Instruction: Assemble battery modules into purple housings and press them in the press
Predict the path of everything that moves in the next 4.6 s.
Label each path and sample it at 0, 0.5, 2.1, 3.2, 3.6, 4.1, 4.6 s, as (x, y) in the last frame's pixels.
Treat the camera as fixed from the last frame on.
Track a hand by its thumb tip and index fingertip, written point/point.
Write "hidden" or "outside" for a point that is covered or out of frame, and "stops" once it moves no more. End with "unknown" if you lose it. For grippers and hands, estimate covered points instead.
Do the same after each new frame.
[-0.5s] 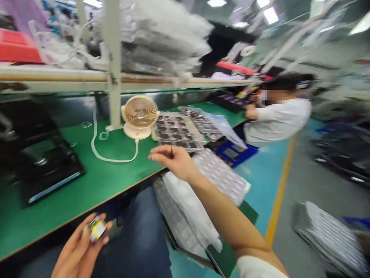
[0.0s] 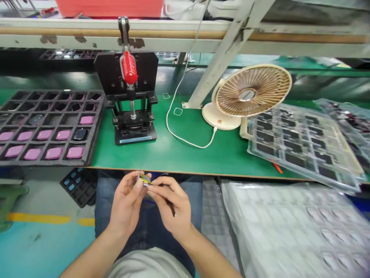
battery module with yellow tape: (145, 180) (146, 184) (174, 217) (162, 203) (156, 202) stops
purple housing cover: hidden hidden (364, 276) (172, 203) (161, 201) (159, 196) (157, 198)
thin black hand tool: (172, 208) (172, 214) hidden hidden (189, 228) (175, 231) (171, 224)
left hand: (140, 180)/(139, 174) (145, 187)/(141, 178) (177, 213)/(173, 201) (160, 210)/(161, 191) (159, 213)/(159, 191) (159, 205)/(159, 187) (154, 197)/(152, 189)
right hand: (152, 191)/(148, 187) (153, 194)/(150, 190) (366, 270)/outside (172, 213)/(174, 205) (164, 213)/(163, 205) (163, 210)/(159, 199) (157, 207)/(160, 211)

